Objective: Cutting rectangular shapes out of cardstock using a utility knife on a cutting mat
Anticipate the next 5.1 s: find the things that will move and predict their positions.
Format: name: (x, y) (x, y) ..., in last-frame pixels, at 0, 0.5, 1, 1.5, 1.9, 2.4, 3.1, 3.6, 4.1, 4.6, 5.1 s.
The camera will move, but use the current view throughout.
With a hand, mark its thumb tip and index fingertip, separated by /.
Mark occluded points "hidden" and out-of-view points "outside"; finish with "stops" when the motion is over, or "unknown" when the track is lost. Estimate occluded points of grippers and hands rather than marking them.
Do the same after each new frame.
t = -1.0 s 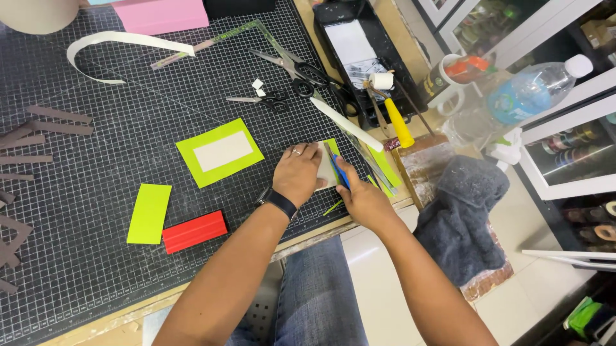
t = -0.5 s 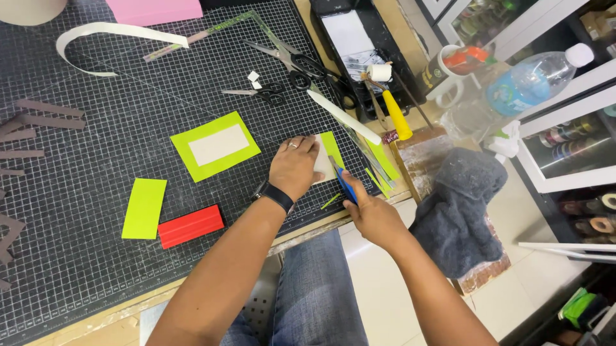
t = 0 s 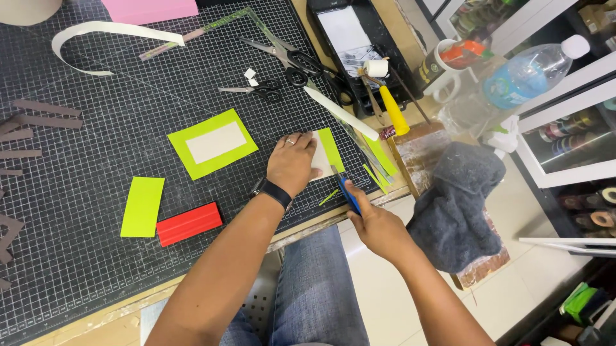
blue utility knife: (348, 193) (357, 205) (353, 168) (332, 158) (331, 158) (334, 168) (342, 164) (333, 164) (342, 186) (356, 201) (357, 204)
white card backed with green cardstock: (318, 156) (318, 157) (317, 157) (315, 157) (315, 157) (316, 156) (317, 156) (317, 156) (314, 157) (317, 155) (326, 146)
long green cardstock offcut: hidden hidden hidden hidden hidden hidden hidden hidden (332, 155) (376, 152) (376, 152)
left hand: (322, 172)/(313, 142) (321, 172)/(314, 141) (320, 173)/(313, 143) (321, 173)/(312, 143) (321, 174)/(313, 142) (321, 172)/(313, 142) (322, 173)/(313, 142) (321, 171)/(313, 141) (321, 172)/(312, 142) (317, 154)/(326, 147) (309, 153)/(308, 144)
right hand: (350, 215)/(346, 187) (359, 225)/(354, 199) (351, 183)/(354, 153) (331, 173)/(331, 145) (331, 174)/(330, 146) (338, 188)/(335, 162) (340, 183)/(341, 153) (335, 183)/(332, 155) (345, 207)/(341, 178) (352, 220)/(357, 187) (352, 220)/(356, 188)

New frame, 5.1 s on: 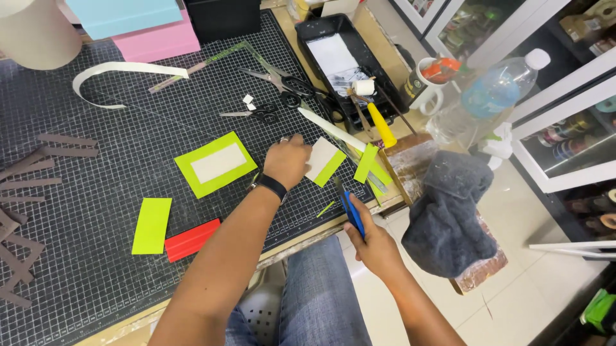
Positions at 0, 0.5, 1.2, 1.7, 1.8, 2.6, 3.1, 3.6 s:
blue utility knife: (351, 211) (349, 181) (340, 175) (336, 177) (341, 183) (366, 195) (327, 167) (325, 183)
white card backed with green cardstock: (321, 161) (323, 173) (323, 177) (321, 177) (323, 178) (323, 175) (279, 186) (269, 220)
left hand: (306, 168)/(304, 159) (323, 186)/(317, 176) (319, 190)/(321, 169) (325, 192)/(321, 170) (325, 193)/(321, 170) (324, 192)/(320, 146) (274, 186)/(269, 175) (256, 227)/(253, 226)
right hand: (348, 228)/(350, 198) (344, 193)/(348, 168) (340, 190)/(337, 162) (340, 194)/(335, 169) (343, 200)/(338, 175) (364, 212)/(365, 184) (323, 183)/(317, 160) (299, 223)/(294, 210)

